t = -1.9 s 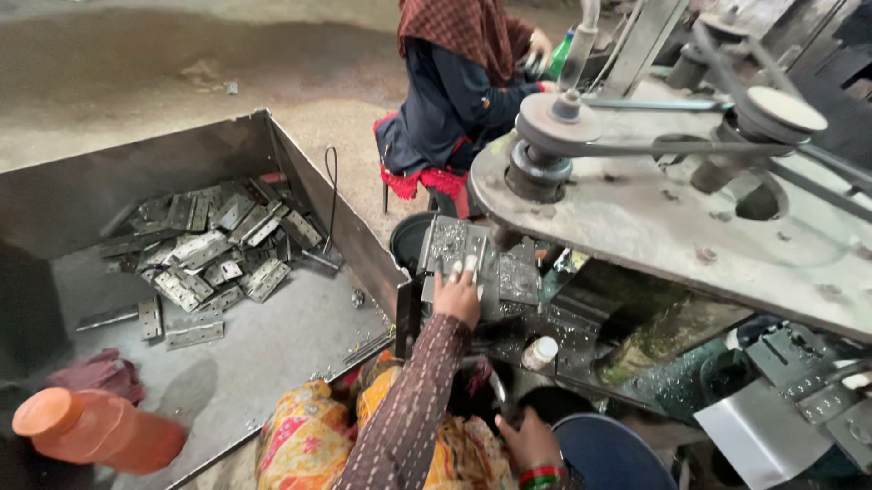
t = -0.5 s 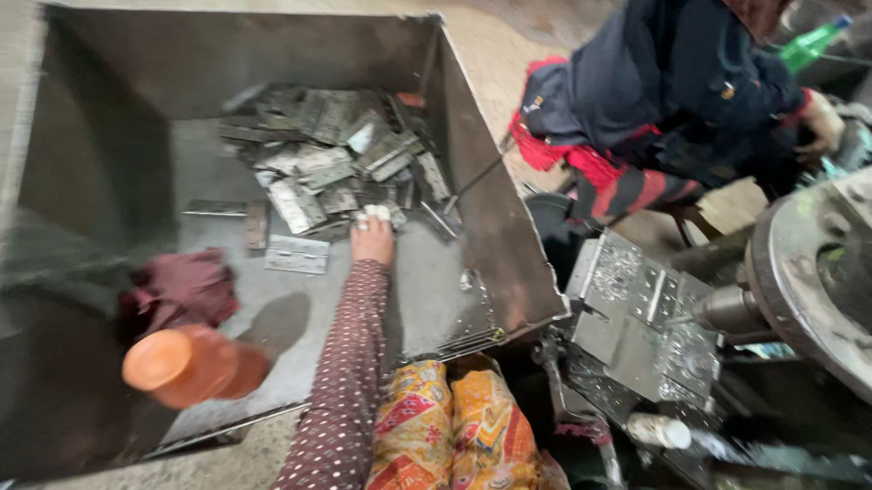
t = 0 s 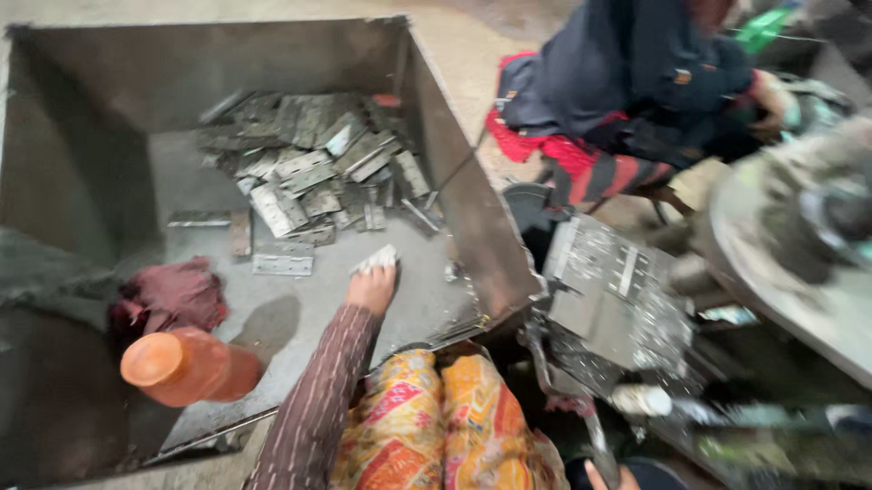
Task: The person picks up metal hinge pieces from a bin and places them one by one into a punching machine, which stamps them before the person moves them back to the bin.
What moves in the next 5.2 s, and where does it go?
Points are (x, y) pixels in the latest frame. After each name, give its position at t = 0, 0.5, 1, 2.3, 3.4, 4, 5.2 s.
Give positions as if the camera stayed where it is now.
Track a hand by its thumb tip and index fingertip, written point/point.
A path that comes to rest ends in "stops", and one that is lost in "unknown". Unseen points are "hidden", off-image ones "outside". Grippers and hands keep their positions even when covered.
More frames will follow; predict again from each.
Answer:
metal hinge: (379, 263) (482, 324) (696, 326) (665, 309) (660, 313) (662, 303) (682, 384)
left hand: (385, 277)/(387, 265) (462, 319)/(452, 295) (628, 344)/(631, 320) (628, 334)/(621, 323) (621, 335)/(616, 329) (624, 329)/(620, 316) (638, 370)/(647, 360)
right hand: (577, 436)/(587, 440) (586, 462)/(605, 472) (600, 470)/(620, 475) (589, 469)/(616, 474) (596, 471)/(612, 478) (597, 466)/(611, 466) (603, 481)/(621, 487)

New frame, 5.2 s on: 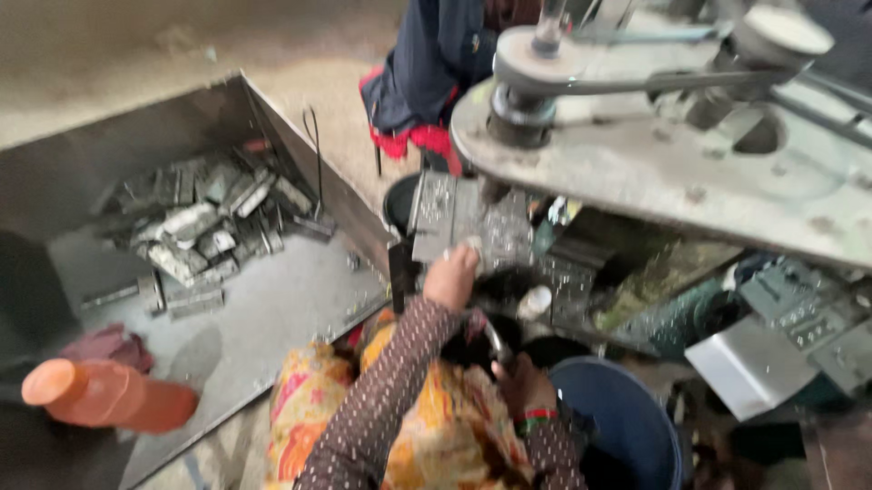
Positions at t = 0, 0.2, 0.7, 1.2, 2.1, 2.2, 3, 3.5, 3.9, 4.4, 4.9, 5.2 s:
metal hinge: (473, 253) (472, 244) (472, 256) (469, 236) (464, 228) (464, 224) (463, 212) (463, 209) (449, 247) (212, 276) stops
metal hinge: (195, 302) (195, 302) (195, 302) (195, 302) (195, 302) (195, 302) (195, 302) (195, 302) (195, 302) (195, 302) (195, 302) (229, 321)
machine lever handle: (499, 348) (501, 354) (497, 348) (496, 365) (496, 364) (500, 356) (494, 360) (496, 358) (490, 365) (509, 345) stops
left hand: (471, 265)/(475, 255) (474, 263)/(474, 251) (473, 288)/(466, 285) (469, 256)/(465, 249) (462, 261)/(463, 252) (463, 256)/(463, 245) (463, 241)/(463, 237) (467, 242)/(467, 238) (452, 276)/(455, 270) (272, 298)/(250, 286) (209, 301)/(194, 294) (236, 332)/(234, 327)
right hand: (494, 367)/(516, 368) (497, 367)/(517, 371) (492, 366)/(515, 367) (490, 379)/(510, 382) (488, 379)/(505, 383) (493, 371)/(516, 368) (488, 375)/(508, 376) (492, 374)/(515, 371) (481, 373)/(502, 364) (447, 363)/(468, 356) (460, 357)/(482, 353) (465, 353)/(486, 349)

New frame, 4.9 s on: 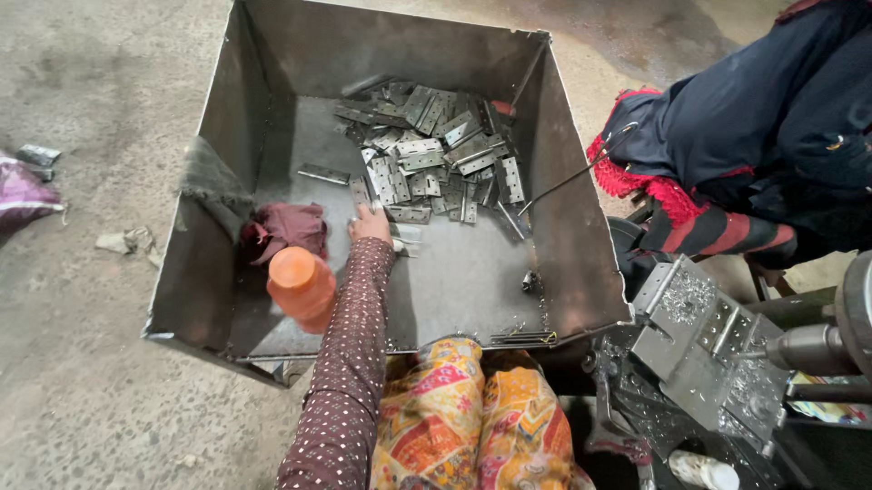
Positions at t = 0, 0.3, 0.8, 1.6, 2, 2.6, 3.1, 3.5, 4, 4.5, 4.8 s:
metal hinge: (403, 241) (417, 276) (546, 336) (776, 377) (767, 366) (763, 367) (771, 361) (772, 351) (751, 343) (751, 347) (751, 336)
machine lever handle: (643, 472) (641, 479) (632, 468) (628, 476) (629, 482) (634, 477) (613, 479) (612, 475) (620, 469) (627, 474) (603, 478)
left hand: (384, 225)/(377, 211) (394, 271)/(394, 264) (492, 304)/(507, 294) (679, 387)/(679, 375) (678, 377)/(674, 361) (671, 383)/(667, 369) (671, 380)/(667, 368) (687, 362)/(683, 352) (685, 347)/(682, 339) (678, 354)/(672, 347) (683, 341)/(677, 336)
right hand: (581, 443)/(599, 452) (589, 445)/(607, 453) (620, 482)/outside (612, 486)/outside (613, 489)/outside (619, 484)/outside (602, 481)/outside (596, 481)/outside (602, 482)/outside (611, 485)/outside (592, 478)/(608, 489)

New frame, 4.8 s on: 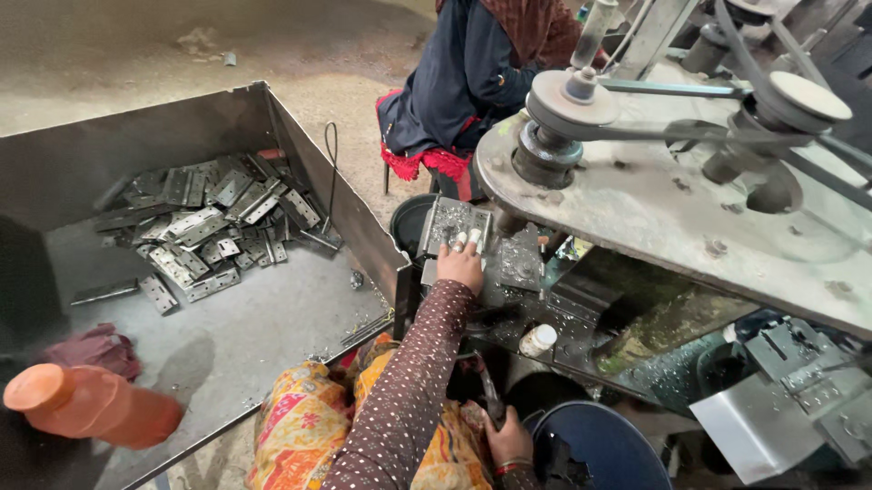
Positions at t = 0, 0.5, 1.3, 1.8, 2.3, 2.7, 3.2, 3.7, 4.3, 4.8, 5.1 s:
metal hinge: (477, 233) (486, 279) (488, 275) (480, 264) (476, 265) (475, 252) (476, 249) (479, 254) (479, 251) stops
machine lever handle: (493, 402) (506, 385) (506, 388) (505, 385) (497, 403) (499, 393) (500, 393) (504, 386) (505, 382) (499, 398) (498, 400)
left hand: (476, 263)/(475, 262) (481, 322)/(477, 317) (479, 298)/(482, 284) (483, 289)/(477, 276) (475, 291)/(473, 283) (476, 274)/(475, 268) (476, 276)/(475, 269) (478, 291)/(476, 289) (479, 285)/(477, 276) (475, 288)/(474, 282) (477, 278)/(474, 276)

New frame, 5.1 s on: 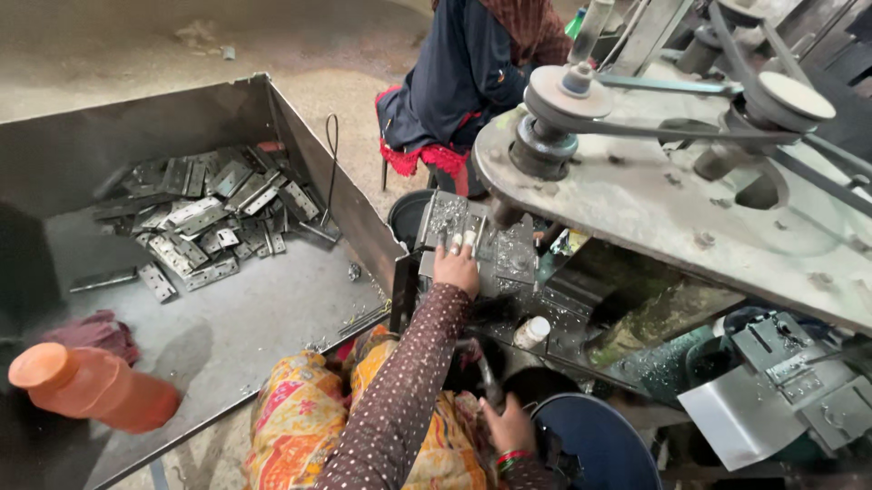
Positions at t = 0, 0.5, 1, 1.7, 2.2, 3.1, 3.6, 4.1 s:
metal hinge: (474, 234) (472, 226) (456, 268) hidden hidden hidden hidden hidden
machine lever handle: (492, 388) (495, 375) (497, 375) (442, 365) hidden hidden hidden hidden
wire rake with loop handle: (334, 167) (334, 167) (334, 167) (334, 167) (334, 167) (225, 197) (296, 325) (296, 275)
left hand: (472, 267)/(469, 266) (471, 261)/(469, 262) (460, 311)/(462, 300) (381, 330)/(373, 317) (379, 324)/(383, 316) (359, 320)/(366, 317) (314, 334)/(324, 332) (324, 321)/(314, 310)
right hand: (482, 398)/(505, 397) (486, 390)/(506, 392) (477, 371)/(494, 368) (405, 367)/(410, 342) (319, 205)/(321, 164) (246, 243)/(246, 235) (304, 341)/(283, 324) (393, 216)/(403, 200)

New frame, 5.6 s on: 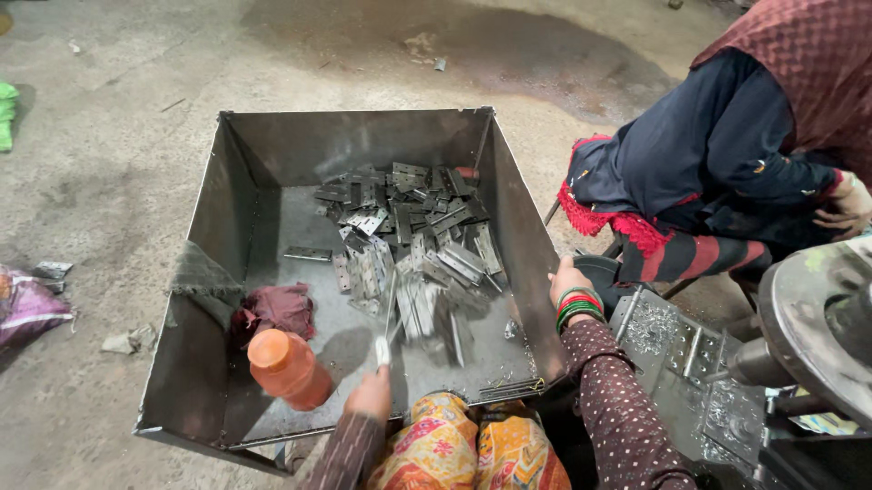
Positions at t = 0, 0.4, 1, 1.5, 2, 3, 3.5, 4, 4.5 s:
wire rake with loop handle: (390, 310) (410, 290) (426, 198) (417, 293) (419, 234) (375, 331) (376, 316) (452, 269) (421, 337)
pile of metal hinges: (409, 252) (414, 260) (411, 250) (406, 264) (407, 258) (404, 276) (409, 282) (414, 279) (407, 282)
left hand: (380, 386)/(382, 374) (397, 370)/(397, 361) (432, 231)/(429, 228) (399, 351)/(399, 348) (412, 284)/(410, 279) (364, 400)/(364, 391) (381, 385)/(379, 376) (448, 314)/(445, 312) (396, 418)/(397, 394)

